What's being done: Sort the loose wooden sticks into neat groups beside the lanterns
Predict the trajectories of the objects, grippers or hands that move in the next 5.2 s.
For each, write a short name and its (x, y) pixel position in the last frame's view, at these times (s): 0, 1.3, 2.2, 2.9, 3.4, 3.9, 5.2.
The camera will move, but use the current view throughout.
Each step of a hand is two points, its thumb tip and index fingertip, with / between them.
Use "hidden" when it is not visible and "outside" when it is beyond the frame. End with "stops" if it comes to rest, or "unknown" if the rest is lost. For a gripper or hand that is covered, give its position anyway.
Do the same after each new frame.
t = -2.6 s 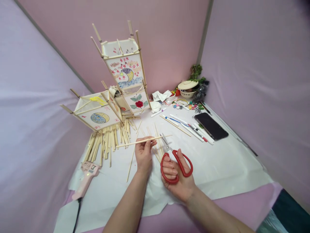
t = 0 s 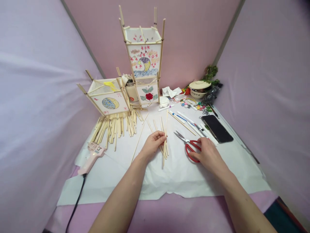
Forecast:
trimmed wooden stick: (165, 139) (166, 134) (162, 143) (171, 150) (172, 148) (173, 149) (167, 142)
small wooden offcut: hidden (178, 154) (179, 144) (182, 143) (183, 142) (182, 143) (189, 136)
left hand: (168, 137)/(166, 137) (167, 136)/(166, 138) (165, 141)/(165, 139) (174, 152)/(172, 149) (174, 151)/(172, 149) (176, 152)/(173, 149) (170, 139)/(170, 141)
right hand: (191, 151)/(196, 144) (173, 147)/(177, 152) (179, 143)/(178, 140) (174, 145)/(174, 146) (176, 144)/(175, 147) (176, 146)/(176, 150) (184, 136)/(183, 138)

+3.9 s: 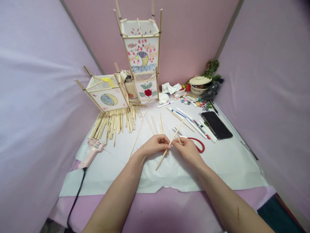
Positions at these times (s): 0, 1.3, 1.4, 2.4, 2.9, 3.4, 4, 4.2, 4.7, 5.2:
trimmed wooden stick: (170, 144) (164, 137) (164, 136) (160, 130) (148, 130) (147, 132) (94, 134) hidden hidden hidden
small wooden offcut: (179, 138) (186, 132) (187, 133) hidden hidden hidden hidden hidden hidden hidden
left hand: (172, 148)/(170, 145) (167, 135)/(168, 137) (166, 134)/(166, 135) (161, 129)/(160, 128) (149, 127)/(145, 124) (147, 129)/(143, 124) (101, 130)/(99, 128) (107, 126)/(107, 125) (120, 124)/(121, 125) (120, 135)/(120, 140)
right hand: (173, 142)/(173, 146) (181, 132)/(180, 134) (185, 135)/(182, 137) unknown

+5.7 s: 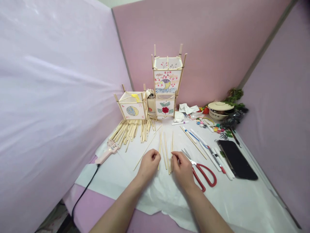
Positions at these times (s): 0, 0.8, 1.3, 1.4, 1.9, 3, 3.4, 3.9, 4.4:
red-handled scissors: (198, 166) (198, 166) (198, 166) (198, 166) (198, 166) (212, 173) (218, 173) stops
long thin wooden stick: (146, 150) (146, 150) (146, 150) (146, 150) (146, 150) (160, 150) hidden hidden hidden
left hand: (159, 156)/(158, 160) (165, 162)/(168, 153) (173, 170)/(174, 157) (173, 170)/(174, 158) (175, 173)/(176, 161) (158, 157)/(161, 154) (165, 163)/(169, 153) (169, 178)/(172, 156) (170, 176)/(172, 156)
right hand: (175, 157)/(171, 155) (176, 156)/(172, 151) (193, 160)/(189, 155) (197, 161)/(194, 160) (204, 154)/(203, 155) (208, 167)/(204, 167) (182, 167)/(183, 155) (174, 178)/(175, 156) (174, 176)/(175, 156)

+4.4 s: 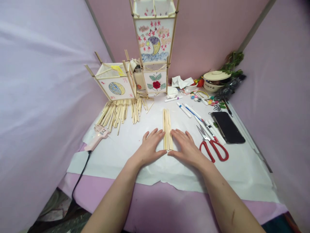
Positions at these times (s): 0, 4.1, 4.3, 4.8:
left hand: (166, 151)/(166, 133) (162, 133)/(177, 124) (128, 117)/(130, 112) (120, 121)/(122, 121)
right hand: (170, 151)/(170, 132) (174, 141)/(173, 135) stops

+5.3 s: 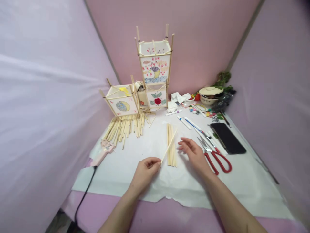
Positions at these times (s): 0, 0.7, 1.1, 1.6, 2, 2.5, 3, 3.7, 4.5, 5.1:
smooth wooden stick: (169, 146) (184, 147) (184, 149) (167, 145) (166, 144) (166, 144) hidden hidden hidden hidden
left hand: (161, 164)/(162, 163) (173, 166)/(176, 166) (170, 162)/(172, 164) (154, 129)/(155, 134) (165, 129)/(163, 127) (164, 140)/(170, 136) (165, 142)/(169, 142) (169, 145)/(169, 140) (172, 147)/(169, 140) (163, 139)/(164, 135)
right hand: (183, 144)/(181, 140) (189, 141)/(185, 140) (198, 136)/(198, 136) (176, 155)/(174, 153) (178, 151)/(177, 151) (179, 150)/(176, 147) (178, 151)/(176, 147) (178, 150)/(176, 147) (178, 151)/(176, 147) (182, 147)/(179, 142)

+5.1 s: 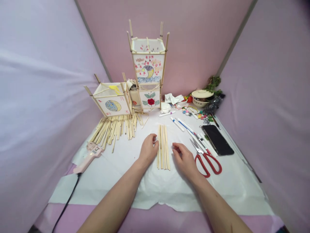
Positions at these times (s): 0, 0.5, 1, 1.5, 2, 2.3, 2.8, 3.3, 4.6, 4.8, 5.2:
bundle of wooden sticks: (163, 148) (162, 149) (165, 137) (165, 125) (160, 139) (161, 145) (164, 154) (164, 161) (165, 150) stops
left hand: (156, 142)/(157, 137) (161, 143)/(158, 136) (171, 143)/(168, 138) (167, 131)/(166, 127) (167, 146)/(168, 150) (169, 149)/(170, 154) (172, 163)/(175, 156) (171, 165)/(171, 156) (171, 160)/(175, 157) stops
right hand: (175, 150)/(172, 145) (167, 145)/(164, 142) (172, 145)/(171, 138) (176, 141)/(175, 139) (164, 141)/(162, 124) (156, 140)/(151, 130) (159, 145)/(152, 137) (155, 158)/(150, 146) (164, 153)/(158, 135) (169, 142)/(166, 132) (164, 136)/(162, 136)

